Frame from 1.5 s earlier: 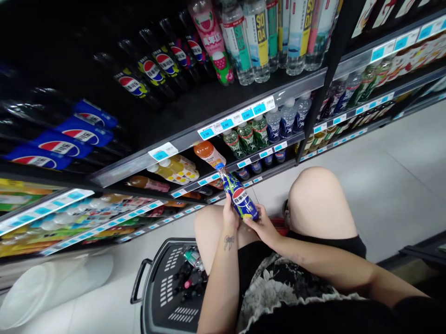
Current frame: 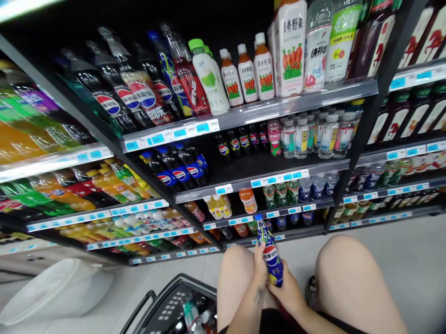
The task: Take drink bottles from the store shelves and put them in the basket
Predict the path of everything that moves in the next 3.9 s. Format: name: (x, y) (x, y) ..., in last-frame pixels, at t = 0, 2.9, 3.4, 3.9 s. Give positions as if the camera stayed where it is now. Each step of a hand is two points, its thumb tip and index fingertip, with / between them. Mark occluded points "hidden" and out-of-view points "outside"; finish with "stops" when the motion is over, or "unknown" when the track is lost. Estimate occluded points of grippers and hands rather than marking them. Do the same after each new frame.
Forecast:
blue Pepsi bottle with bamboo pattern: (270, 253) (163, 80) stops

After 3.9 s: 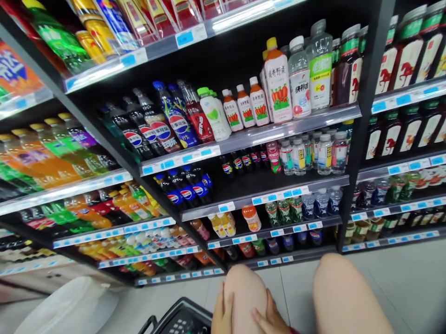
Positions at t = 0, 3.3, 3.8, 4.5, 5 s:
right hand: (252, 313)/(265, 290) (238, 326)/(251, 285) outside/(246, 308) (254, 328)/(267, 286) (244, 268)/(253, 232)

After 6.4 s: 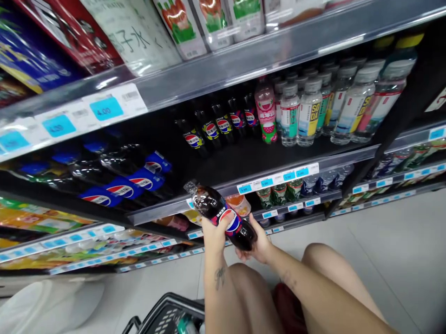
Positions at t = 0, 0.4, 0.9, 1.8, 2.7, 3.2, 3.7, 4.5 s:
black Pepsi bottle with pink label: (223, 218) (235, 208) (242, 201) (228, 200) (234, 126) stops
left hand: (233, 213)/(227, 208) (247, 210)/(233, 201) (268, 226)/(244, 201) (255, 204)/(244, 207) (250, 130)/(236, 127) (251, 139)/(237, 130) (250, 137)/(238, 131) (252, 139)/(241, 130)
right hand: (251, 213)/(233, 247) (259, 210)/(244, 230) (270, 207)/(259, 209) (266, 202)/(253, 205) (252, 237)/(256, 225) (254, 232)/(256, 222) (255, 233)/(258, 223) (260, 228)/(263, 221)

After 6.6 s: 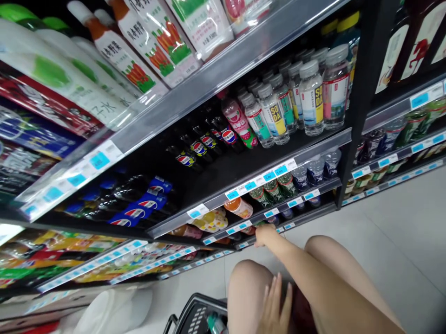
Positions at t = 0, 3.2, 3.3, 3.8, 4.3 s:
black Pepsi bottle with lime label: hidden hidden (200, 305) (232, 281) (238, 240)
right hand: (254, 249)/(256, 237) (277, 269)/(274, 258) (275, 269)/(273, 257) (262, 266)/(243, 246) (255, 261)/(257, 239)

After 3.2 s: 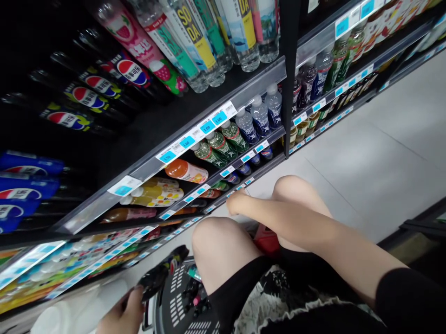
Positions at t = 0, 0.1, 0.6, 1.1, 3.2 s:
black Pepsi bottle with lime label: hidden (151, 270) (180, 238) (184, 204) (153, 238)
right hand: (232, 215)/(230, 208) (230, 216)/(228, 207) (214, 217)/(190, 206) (207, 215)/(207, 197) (191, 219)/(175, 210)

